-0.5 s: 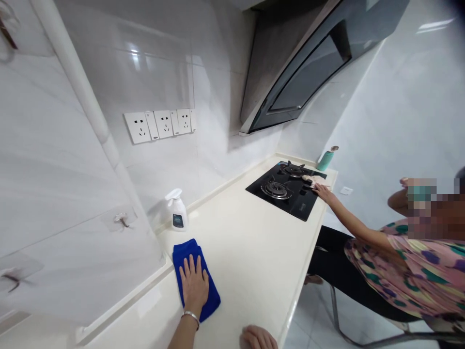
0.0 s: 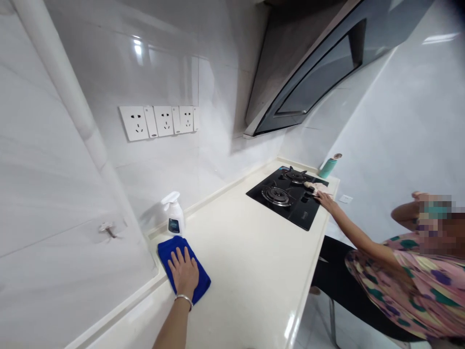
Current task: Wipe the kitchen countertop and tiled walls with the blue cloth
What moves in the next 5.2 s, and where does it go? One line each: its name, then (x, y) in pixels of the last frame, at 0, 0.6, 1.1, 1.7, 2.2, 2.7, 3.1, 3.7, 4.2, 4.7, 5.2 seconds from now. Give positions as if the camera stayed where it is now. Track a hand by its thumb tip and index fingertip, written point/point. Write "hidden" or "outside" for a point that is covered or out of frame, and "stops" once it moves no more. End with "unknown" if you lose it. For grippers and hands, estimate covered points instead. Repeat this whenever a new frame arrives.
blue cloth: (183, 270) (213, 328) outside outside outside outside outside outside outside outside outside
left hand: (191, 260)/(185, 248) (222, 322)/(224, 297) outside outside outside outside outside outside outside outside outside

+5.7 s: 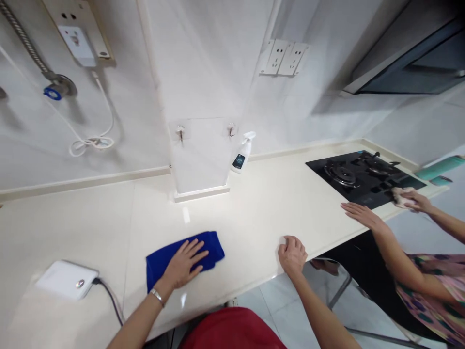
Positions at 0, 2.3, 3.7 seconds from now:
blue cloth: (184, 260) (156, 205) (161, 193)
left hand: (200, 266)/(209, 253) (166, 193)/(162, 187) (167, 186)/(166, 179)
right hand: (286, 245)/(286, 238) (276, 246)/(283, 237) (277, 247)/(283, 238)

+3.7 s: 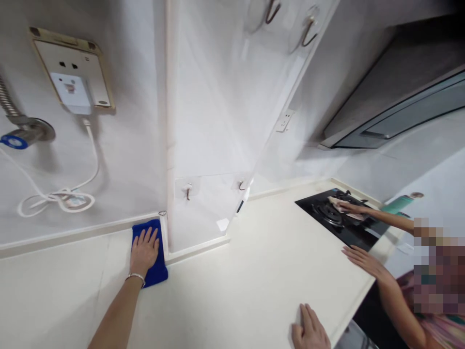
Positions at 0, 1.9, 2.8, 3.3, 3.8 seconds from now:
blue cloth: (148, 252) (254, 263) (259, 261) (269, 281) (282, 307)
left hand: (157, 241)/(156, 230) (263, 280)/(265, 259) (268, 267)/(265, 253) unknown
right hand: (300, 324)/(303, 306) (294, 311)/(305, 295) (294, 309)/(306, 293) (286, 306)/(294, 285) (286, 329)/(282, 299)

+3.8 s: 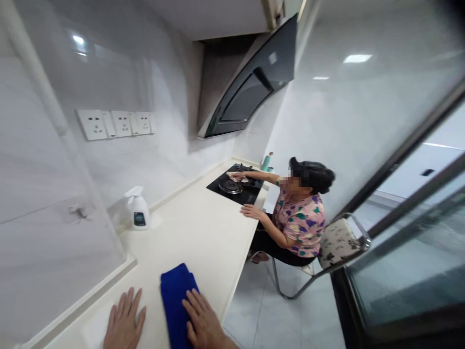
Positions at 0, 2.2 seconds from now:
blue cloth: (182, 308) (203, 301)
right hand: (188, 326)/(180, 302) (192, 310)/(191, 284)

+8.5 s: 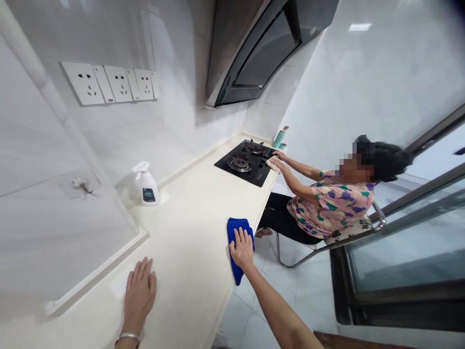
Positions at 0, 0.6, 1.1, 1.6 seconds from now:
blue cloth: (240, 248) (226, 273) (224, 262) (220, 267)
left hand: (153, 275)/(151, 261) (213, 302)/(217, 284) unknown
right hand: (234, 242)/(237, 230) (223, 266)/(223, 251) (223, 284)/(222, 265) (226, 288)/(222, 272)

